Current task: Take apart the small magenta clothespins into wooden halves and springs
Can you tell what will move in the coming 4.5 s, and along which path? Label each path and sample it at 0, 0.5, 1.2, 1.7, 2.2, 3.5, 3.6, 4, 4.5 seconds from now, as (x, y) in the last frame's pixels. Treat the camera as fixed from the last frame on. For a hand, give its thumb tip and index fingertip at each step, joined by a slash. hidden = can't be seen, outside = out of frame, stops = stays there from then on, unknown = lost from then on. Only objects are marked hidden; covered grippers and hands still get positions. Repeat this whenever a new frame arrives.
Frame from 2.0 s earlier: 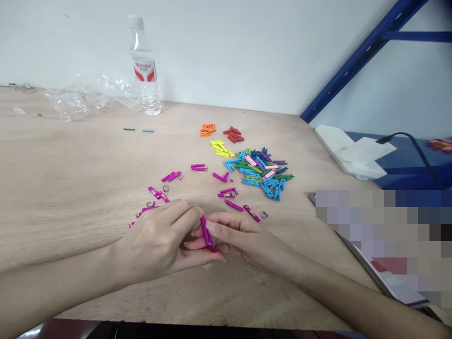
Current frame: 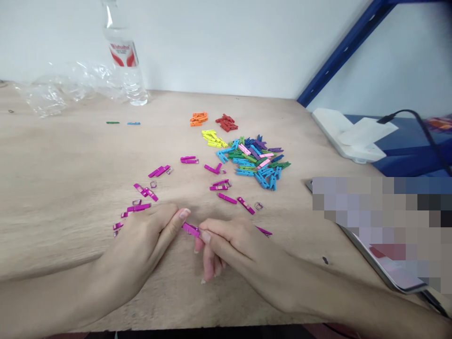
magenta clothespin: (191, 230) (191, 220) (194, 220) (197, 223) (196, 226) (201, 226) (201, 226) (198, 226) (199, 220)
left hand: (185, 213)/(179, 239) (186, 205)/(180, 236) (180, 221)/(196, 220) (180, 223)/(197, 215) (187, 232)/(184, 232) (196, 226)/(203, 243) (197, 230)/(202, 246) (194, 223)/(197, 240) (192, 218)/(193, 240)
right hand: (206, 232)/(205, 270) (205, 224)/(208, 251) (205, 219)/(197, 244) (202, 232)/(202, 229) (206, 232)/(206, 234) (212, 226)/(200, 220) (212, 226)/(198, 220) (209, 227)/(198, 227) (209, 224)/(199, 215)

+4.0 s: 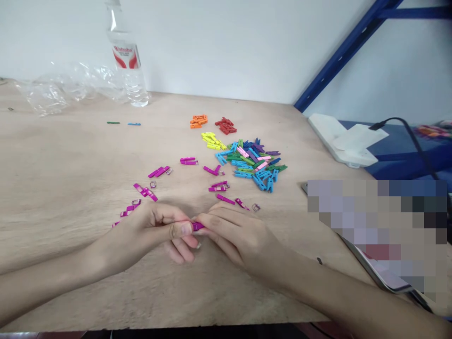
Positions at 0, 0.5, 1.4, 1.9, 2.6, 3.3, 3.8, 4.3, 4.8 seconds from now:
left hand: (193, 223)/(196, 240) (192, 218)/(192, 240) (190, 234)/(186, 232) (183, 238)/(183, 244) (186, 221)/(196, 214) (199, 227)/(196, 207) (201, 236)/(192, 223) (200, 227)/(197, 215) (201, 240)/(201, 223)
right hand: (208, 226)/(197, 227) (208, 223)/(198, 215) (205, 232)/(192, 223) (208, 233)/(200, 240) (203, 225)/(201, 203) (198, 243)/(190, 212) (193, 253)/(190, 220) (197, 256)/(189, 215) (201, 253)/(184, 209)

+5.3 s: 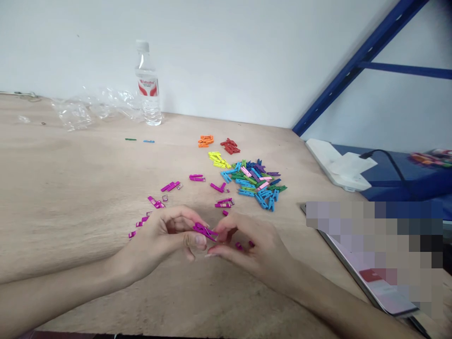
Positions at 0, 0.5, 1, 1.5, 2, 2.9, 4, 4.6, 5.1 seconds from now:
magenta clothespin: (205, 232) (210, 234) (209, 244) (211, 244) (211, 239) (210, 245) (211, 240) (207, 245) (207, 245)
left hand: (206, 237)/(208, 231) (200, 242)/(199, 243) (202, 233)/(192, 260) (204, 230)/(196, 260) (201, 228)/(198, 261) (199, 238)/(190, 253) (196, 245)/(201, 243) (203, 244)/(197, 252) (201, 248)/(197, 253)
right hand: (211, 248)/(215, 234) (223, 239)/(216, 232) (221, 248)/(219, 256) (222, 248)/(219, 257) (222, 246)/(219, 250) (217, 250)/(235, 262) (218, 247)/(223, 249) (213, 252)/(222, 260) (212, 253)/(212, 250)

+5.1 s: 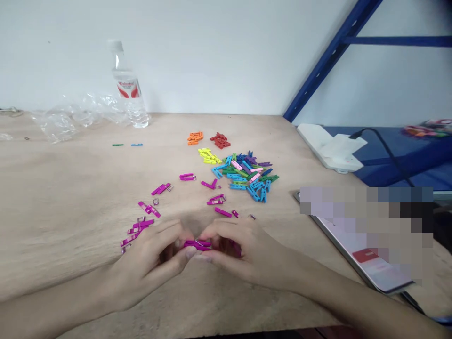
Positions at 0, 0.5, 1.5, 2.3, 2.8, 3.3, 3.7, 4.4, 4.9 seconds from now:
magenta clothespin: (198, 245) (208, 225) (181, 166) (184, 166) hidden hidden hidden (200, 149) (204, 160)
pile of mixed-color clothespins: (246, 174) (246, 174) (246, 174) (246, 174) (254, 172) (254, 172) (254, 173) (265, 172) (260, 171)
left hand: (191, 249)/(189, 254) (194, 246)/(191, 246) (197, 259)/(186, 265) (197, 255)/(185, 264) (206, 158)/(212, 152) (215, 160)/(218, 153) (190, 165)/(191, 158) (210, 152)/(209, 144) (213, 164)/(212, 156)
right hand: (201, 254)/(203, 249) (208, 225)/(204, 223) (181, 166)/(181, 155) (213, 196)/(208, 192) (226, 163)/(218, 157) (226, 168)/(222, 165) (226, 165)/(225, 155) (220, 171)/(224, 155) (233, 163)/(246, 151)

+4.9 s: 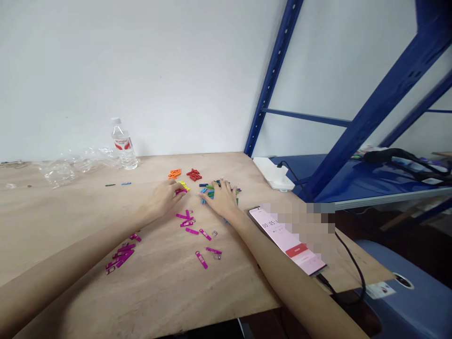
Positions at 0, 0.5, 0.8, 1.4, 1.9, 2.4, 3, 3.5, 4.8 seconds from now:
magenta clothespin: (180, 191) (192, 197) (200, 201) stops
magenta clothespin half with spring: hidden hidden hidden (112, 262) (112, 262) (115, 261) (150, 264) (140, 265) (143, 241)
magenta clothespin half: hidden hidden hidden (120, 257) (120, 257) (120, 257) (162, 264) (164, 259) (164, 259)
magenta clothespin half: hidden hidden hidden hidden hidden hidden (169, 259) (168, 226) (157, 243)
right hand: (202, 191)/(213, 181) (205, 189)/(212, 181) (203, 184)/(210, 177) (208, 232)/(209, 235) (203, 272)/(196, 274) (140, 266)/(138, 266) (174, 260)/(169, 264) (174, 225)/(171, 229) (164, 238)/(159, 244)

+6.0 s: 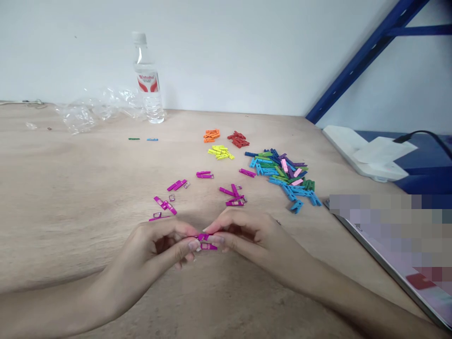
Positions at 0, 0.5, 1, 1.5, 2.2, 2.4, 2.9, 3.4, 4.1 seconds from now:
magenta clothespin half with spring: (197, 238) (195, 237) (190, 236) (188, 235) (198, 233) (205, 241) (199, 239) (193, 243) (198, 229)
magenta clothespin half: (205, 235) (204, 232) (203, 231) (203, 231) (204, 231) (206, 234) (211, 240) (203, 240) (214, 229)
left hand: (198, 240)/(202, 242) (188, 239)/(199, 234) (185, 235)/(195, 233) (186, 235)/(196, 235) (197, 232)/(196, 213) (201, 236)/(198, 219) (194, 248)/(198, 255) (190, 245)/(188, 244) (193, 235)/(200, 235)
right hand: (216, 231)/(206, 234) (215, 233)/(208, 237) (210, 252)/(202, 244) (213, 246)/(211, 250) (210, 242)/(200, 227) (211, 243)/(199, 238) (211, 245)/(222, 241) (211, 238)/(205, 226) (215, 232)/(212, 227)

